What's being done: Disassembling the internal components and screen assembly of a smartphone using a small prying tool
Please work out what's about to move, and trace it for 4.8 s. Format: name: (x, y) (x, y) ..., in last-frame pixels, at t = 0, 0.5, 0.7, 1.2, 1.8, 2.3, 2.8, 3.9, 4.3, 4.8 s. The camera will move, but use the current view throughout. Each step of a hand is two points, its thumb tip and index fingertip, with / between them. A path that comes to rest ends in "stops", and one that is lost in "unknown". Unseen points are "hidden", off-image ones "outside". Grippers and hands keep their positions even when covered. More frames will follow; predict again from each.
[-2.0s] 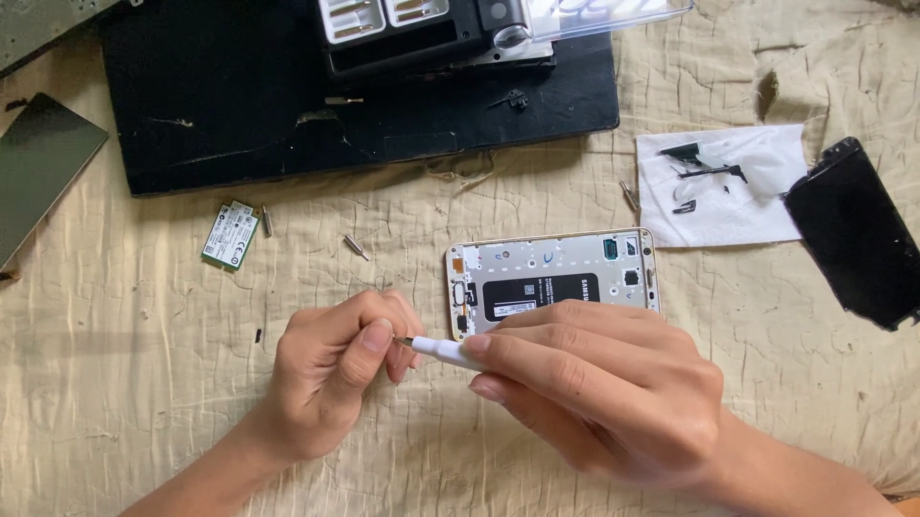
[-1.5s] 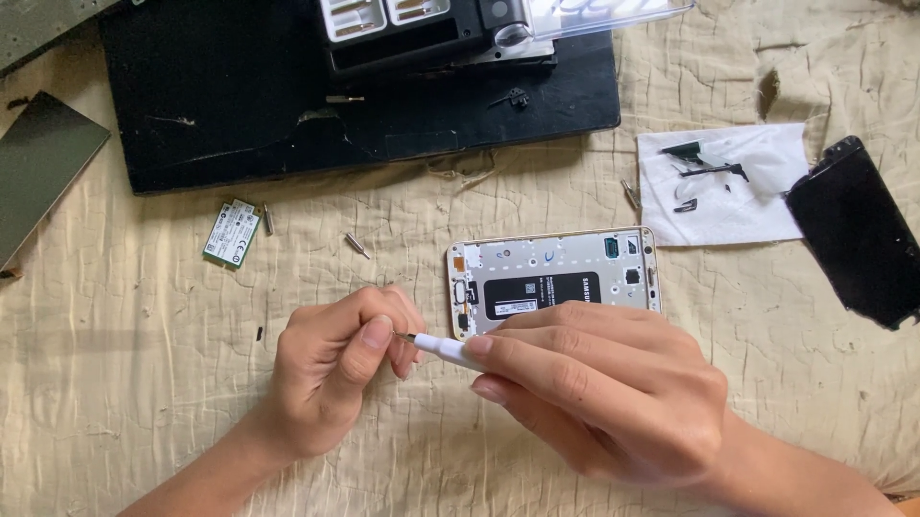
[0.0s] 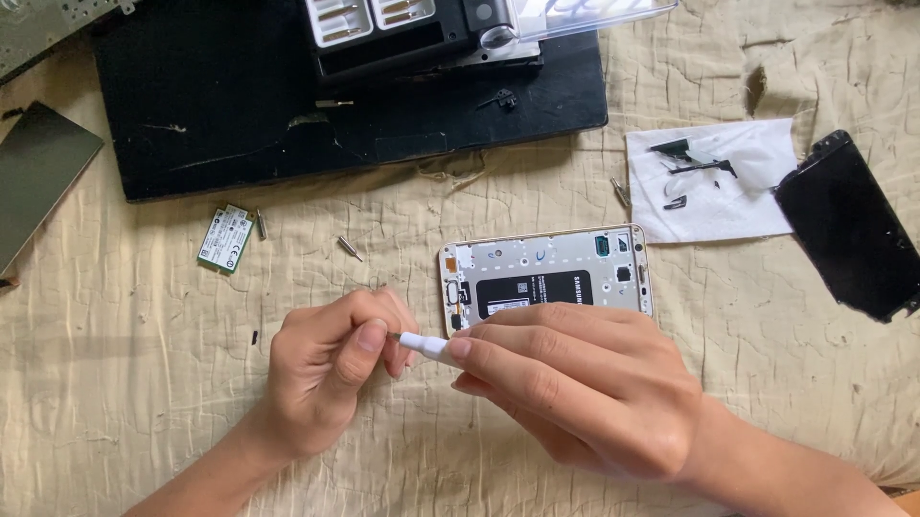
white precision screwdriver: (440, 349) (443, 354) (445, 353) (444, 352) (442, 363) (438, 370) (496, 358) (480, 298) (479, 299) (472, 302)
left hand: (381, 330)/(401, 366) (384, 336)/(397, 371) (384, 338)/(401, 370) (391, 340)/(410, 369) (397, 354)/(419, 372) (419, 377)/(432, 355) (366, 333)/(384, 320) (465, 324)/(463, 302) (469, 323)/(468, 306) (463, 323)/(459, 308)
right hand: (456, 375)/(451, 343) (460, 378)/(459, 345) (460, 377)/(460, 343) (456, 381)/(459, 344) (455, 390)/(450, 354) (451, 400)/(442, 358) (490, 390)/(500, 350) (456, 311)/(481, 290) (454, 315)/(477, 290) (447, 321)/(467, 293)

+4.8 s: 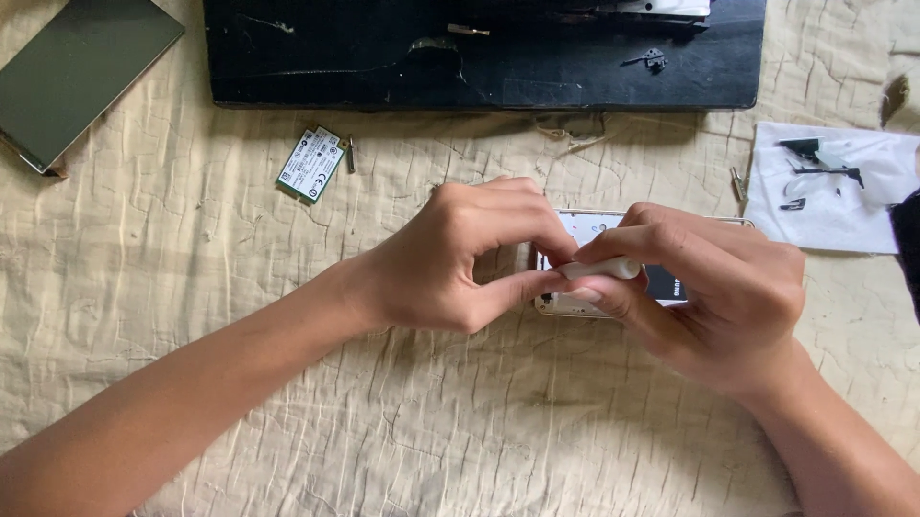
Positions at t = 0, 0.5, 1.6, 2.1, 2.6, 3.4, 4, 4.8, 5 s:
white precision screwdriver: (599, 269) (592, 271) (590, 274) (581, 278) (581, 269) hidden hidden hidden hidden
left hand: (575, 290)/(576, 273) (569, 290)/(574, 274) (565, 290)/(571, 275) (571, 299)/(569, 269) (551, 265)/(573, 271) (542, 261)/(568, 277) (554, 273)/(563, 272) (580, 291)/(563, 267) (567, 272)/(562, 267)
right hand: (570, 285)/(591, 259) (561, 286)/(582, 263) (552, 292)/(575, 263) (540, 301)/(571, 261) (576, 272)/(581, 246) (569, 292)/(570, 257) (529, 284)/(594, 287) (589, 256)/(573, 280) (528, 266)/(588, 277)

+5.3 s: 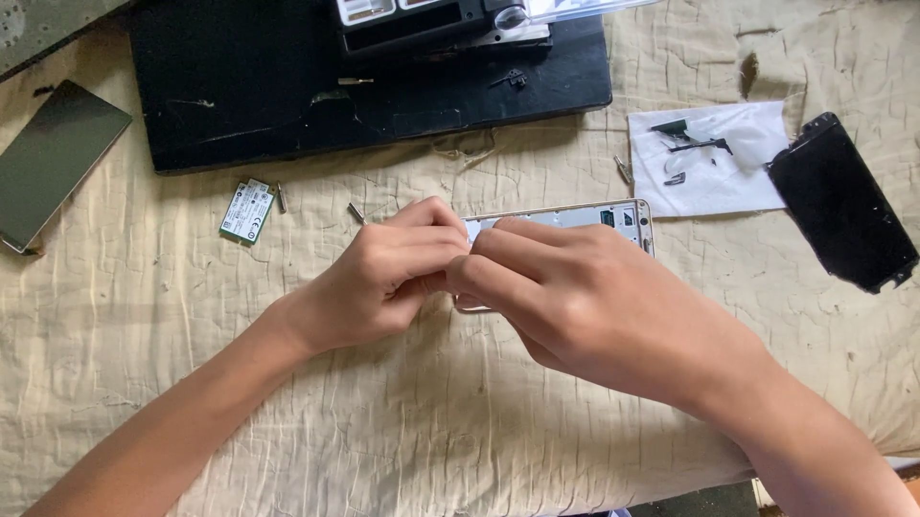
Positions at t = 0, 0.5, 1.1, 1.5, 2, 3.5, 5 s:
left hand: (459, 264)/(468, 291) (472, 277)/(467, 264) (448, 276)/(452, 274) (468, 277)/(454, 268) (433, 259)/(460, 281) (456, 285)/(457, 251) (441, 266)/(433, 290)
right hand: (489, 274)/(479, 292) (475, 255)/(479, 279) (497, 278)/(474, 290) (491, 264)/(468, 267) (491, 281)/(473, 296) (499, 307)/(466, 286) (500, 275)/(483, 305)

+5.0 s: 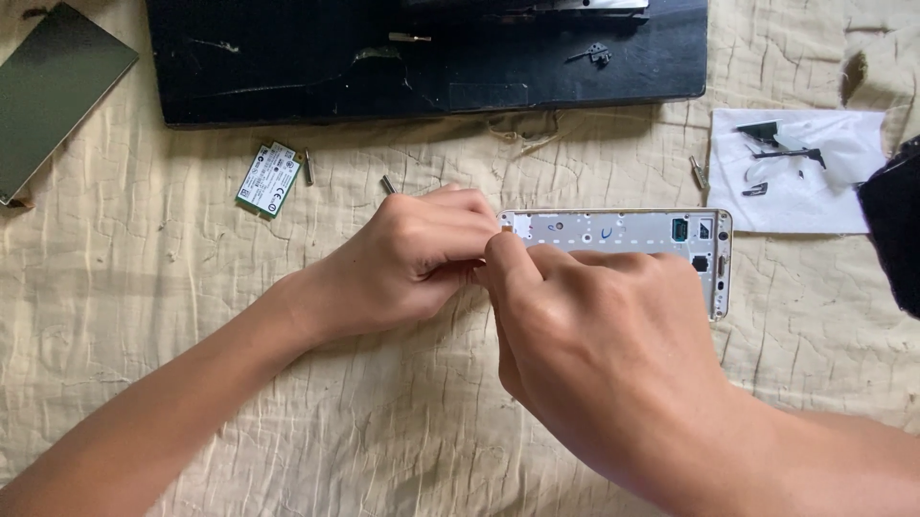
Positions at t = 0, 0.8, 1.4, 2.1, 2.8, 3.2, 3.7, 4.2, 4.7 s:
white precision screwdriver: hidden (741, 156) (631, 157) (643, 149) (606, 208) (606, 213) (600, 214) (604, 210) (601, 226)
left hand: (493, 260)/(483, 287) (502, 221)/(526, 175) (489, 183)/(517, 147) (510, 190)/(519, 166) (521, 223)/(514, 212) (519, 225)/(506, 217) (527, 237)/(496, 223) (515, 217)/(510, 206) (487, 230)/(486, 206)
right hand: (564, 279)/(543, 311) (750, 133)/(741, 143) (635, 169)/(646, 134) (651, 156)/(650, 136) (612, 212)/(602, 196) (614, 221)/(606, 200) (612, 223)/(604, 199) (621, 219)/(616, 193) (622, 247)/(631, 211)

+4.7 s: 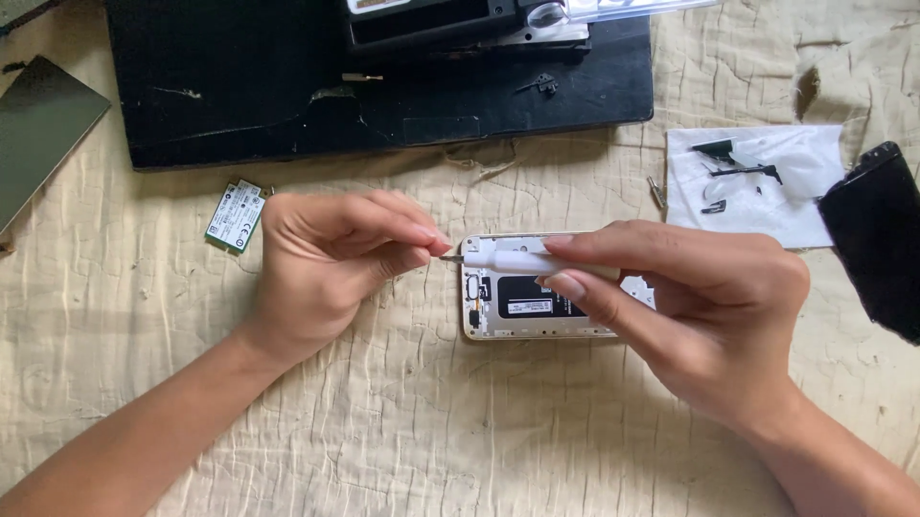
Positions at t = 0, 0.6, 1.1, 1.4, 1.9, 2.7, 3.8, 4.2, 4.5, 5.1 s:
white precision screwdriver: (538, 261) (504, 302) (492, 295) (493, 292) (502, 278) (509, 281) stops
left hand: (431, 267)/(427, 245) (422, 229)/(425, 279) (426, 230)/(418, 285) (430, 235)/(425, 286) (437, 242)/(432, 280) (434, 238)/(428, 281) (436, 240)/(432, 281) (439, 243)/(435, 280) (441, 243)/(437, 280) (449, 251)/(448, 277)
right hand: (558, 281)/(564, 245) (508, 329)/(520, 293) (504, 317)/(510, 292) (503, 316)/(509, 288) (512, 298)/(521, 266) (525, 298)/(523, 269) stops

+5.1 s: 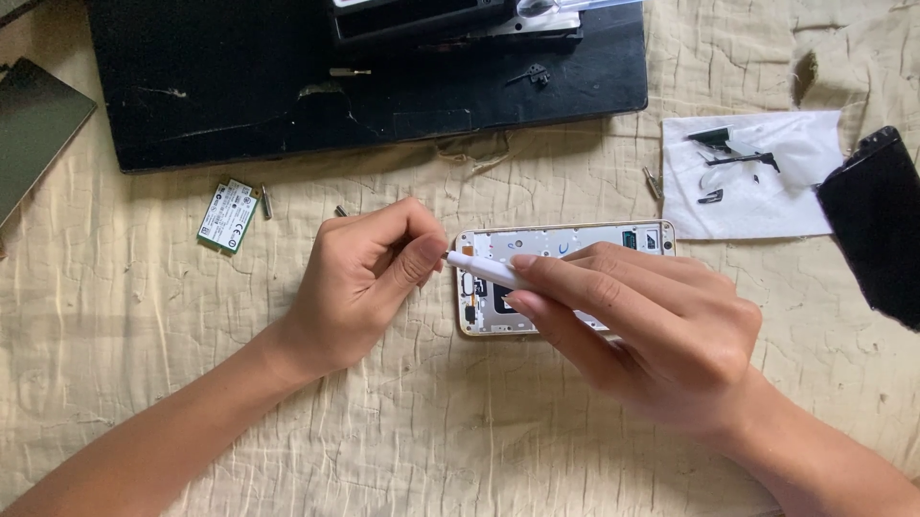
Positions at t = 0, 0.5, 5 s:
left hand: (447, 246)/(447, 272) (452, 254)/(451, 274) (451, 276)/(474, 247)

